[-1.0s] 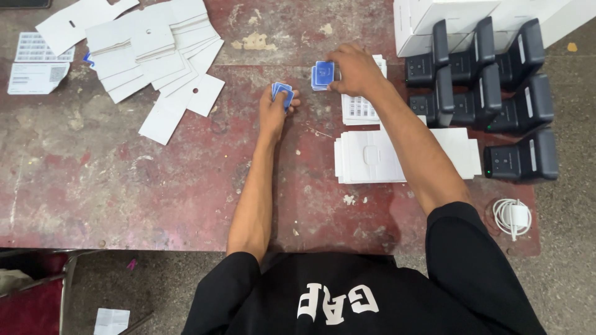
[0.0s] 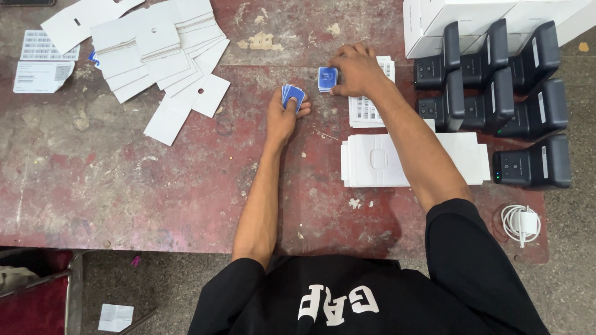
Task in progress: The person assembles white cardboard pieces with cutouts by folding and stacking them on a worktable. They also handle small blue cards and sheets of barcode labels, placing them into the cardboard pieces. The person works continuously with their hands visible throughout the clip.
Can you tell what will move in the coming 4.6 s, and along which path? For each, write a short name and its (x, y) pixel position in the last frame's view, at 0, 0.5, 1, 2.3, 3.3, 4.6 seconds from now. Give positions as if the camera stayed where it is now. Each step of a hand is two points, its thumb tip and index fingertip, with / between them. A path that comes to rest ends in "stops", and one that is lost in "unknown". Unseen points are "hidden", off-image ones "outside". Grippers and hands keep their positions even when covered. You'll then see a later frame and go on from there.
small blue card: (294, 97) (300, 93) (304, 96) (328, 77) (325, 74) hidden
small blue card: hidden hidden hidden hidden (306, 95) (328, 77)
right hand: (334, 95)/(331, 67) (309, 113)/(307, 84) (308, 115)/(307, 85) (334, 92)/(331, 67) (309, 111)/(306, 81) (335, 89)/(326, 47)

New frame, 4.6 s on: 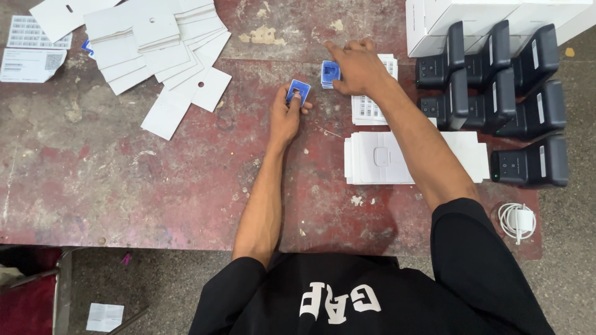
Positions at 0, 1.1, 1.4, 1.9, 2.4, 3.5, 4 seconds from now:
small blue card: (298, 92) (317, 80) (332, 70) stops
left hand: (297, 94)/(300, 86) (303, 93)/(304, 90) (303, 94)/(304, 90) (303, 95)/(303, 90) (304, 94)/(304, 90) (227, 96)/(219, 91) (195, 113)/(160, 101)
right hand: (338, 83)/(330, 40) (324, 94)/(321, 66) (340, 85)/(335, 57) (340, 88)/(334, 61) (341, 87)/(337, 61) (272, 192)/(268, 181) (275, 190)/(270, 182)

